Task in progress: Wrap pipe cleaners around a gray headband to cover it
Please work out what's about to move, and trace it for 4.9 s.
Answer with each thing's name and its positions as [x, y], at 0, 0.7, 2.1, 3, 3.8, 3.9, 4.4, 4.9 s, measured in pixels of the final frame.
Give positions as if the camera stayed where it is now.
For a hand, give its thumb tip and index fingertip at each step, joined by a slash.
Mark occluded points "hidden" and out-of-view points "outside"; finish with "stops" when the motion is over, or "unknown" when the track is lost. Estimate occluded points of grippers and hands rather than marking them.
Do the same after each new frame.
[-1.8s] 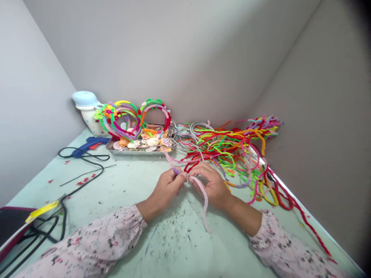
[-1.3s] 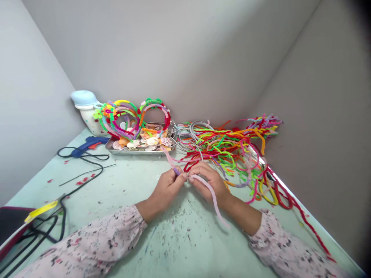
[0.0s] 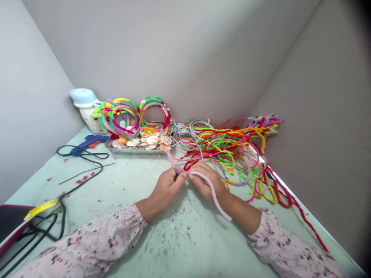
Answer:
light pink pipe cleaner: [212, 187] [216, 179] [213, 172] [212, 177] [208, 159] [208, 160] [210, 161] [203, 156]

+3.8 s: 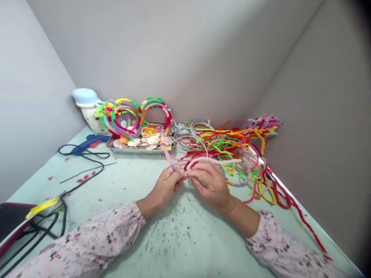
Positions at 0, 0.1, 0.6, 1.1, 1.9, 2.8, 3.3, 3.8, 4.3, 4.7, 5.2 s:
gray headband: [185, 174] [185, 174] [185, 174] [185, 174] [185, 174] [186, 174] [186, 173] [186, 174] [186, 165] [187, 167] [186, 168]
light pink pipe cleaner: [209, 160] [209, 160] [210, 161] [204, 156] [201, 157] [201, 158] [203, 159] [202, 158] [196, 147] [200, 150] [201, 157]
right hand: [192, 177]/[187, 175] [193, 177]/[188, 175] [193, 177]/[188, 174] [192, 177]/[187, 175] [192, 177]/[189, 175] [192, 177]/[188, 174] [192, 177]/[188, 176] [192, 176]/[188, 175] [195, 173]/[193, 167] [190, 175]/[188, 169] [189, 173]/[192, 173]

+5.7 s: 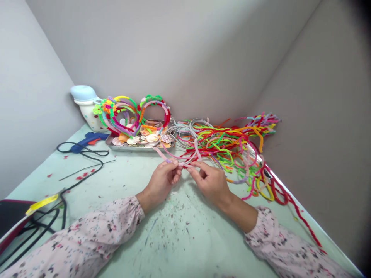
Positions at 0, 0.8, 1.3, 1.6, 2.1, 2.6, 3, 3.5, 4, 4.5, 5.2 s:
gray headband: [185, 164] [187, 164] [185, 164] [186, 165] [186, 166] [192, 163] [192, 164] [192, 163] [191, 167] [185, 154] [189, 164]
light pink pipe cleaner: [197, 149] [200, 153] [201, 150] [203, 151] [205, 154] [202, 156] [198, 156] [198, 156] [196, 158] [197, 156] [202, 168]
left hand: [181, 163]/[178, 167] [183, 163]/[181, 170] [183, 163]/[181, 169] [184, 164]/[182, 170] [186, 165]/[182, 172] [185, 166]/[181, 174] [186, 166]/[181, 175] [185, 167]/[182, 175] [186, 168]/[185, 177] [177, 160]/[176, 166] [182, 162]/[182, 169]
right hand: [190, 169]/[190, 165] [191, 166]/[192, 161] [192, 168]/[190, 164] [189, 171]/[187, 165] [189, 169]/[192, 176] [187, 168]/[189, 176] [187, 169]/[190, 177] [188, 167]/[190, 177] [189, 168]/[193, 182] [188, 172]/[190, 174] [191, 168]/[190, 172]

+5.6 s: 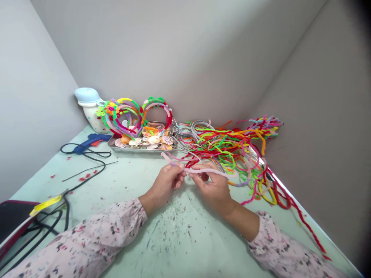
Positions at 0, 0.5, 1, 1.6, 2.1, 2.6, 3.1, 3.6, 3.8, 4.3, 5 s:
light pink pipe cleaner: [208, 171] [209, 169] [209, 167] [208, 165] [207, 163] stops
left hand: [185, 165]/[183, 173] [187, 167]/[185, 175] [187, 167]/[185, 176] [188, 169]/[187, 177] [189, 170]/[186, 178] [187, 172]/[185, 178] [188, 172]/[185, 179] [189, 168]/[188, 183] [189, 169]/[187, 183] stops
right hand: [192, 174]/[191, 169] [194, 175]/[189, 173] [193, 174]/[190, 174] [194, 173]/[191, 177] [193, 172]/[191, 179] [192, 173]/[191, 180] stops

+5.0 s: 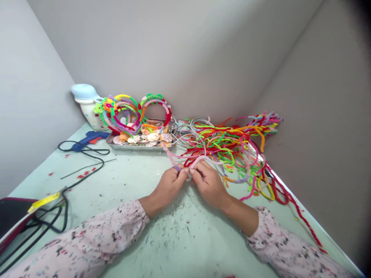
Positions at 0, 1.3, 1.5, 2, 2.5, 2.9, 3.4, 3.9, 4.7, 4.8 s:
right hand: [192, 169]/[193, 178] [193, 172]/[187, 170] [193, 172]/[188, 169] [192, 172]/[188, 169] [192, 172]/[187, 170] [192, 172]/[188, 171] [191, 173]/[187, 171] [191, 173]/[189, 169] [190, 174]/[188, 171] [191, 173]/[189, 172]

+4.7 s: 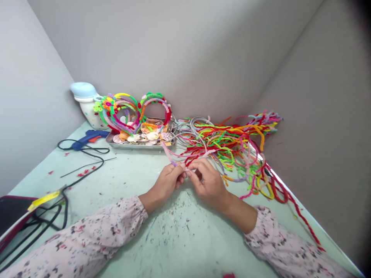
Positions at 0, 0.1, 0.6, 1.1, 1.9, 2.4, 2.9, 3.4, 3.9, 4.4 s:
gray headband: [186, 168] [186, 168] [187, 168] [184, 157] [182, 155] [190, 157] [192, 151] [194, 160] [195, 164] [192, 166]
light pink pipe cleaner: [201, 157] [201, 157] [202, 156] [196, 151] [193, 150] [196, 152] [197, 163] [202, 169] [200, 183] [202, 184]
left hand: [186, 164]/[184, 177] [186, 164]/[185, 177] [187, 164]/[185, 177] [177, 159]/[178, 171] [176, 157]/[178, 170] [178, 156]/[180, 170] [180, 159]/[181, 166] [181, 159]/[183, 171] [182, 160]/[181, 173] [185, 162]/[185, 173]
right hand: [190, 172]/[188, 170] [190, 172]/[189, 171] [191, 173]/[188, 171] [199, 162]/[196, 157] [193, 156]/[189, 150] [187, 167]/[186, 169] [199, 156]/[195, 162] [186, 172]/[184, 167] [190, 170]/[184, 165] [188, 169]/[188, 169]

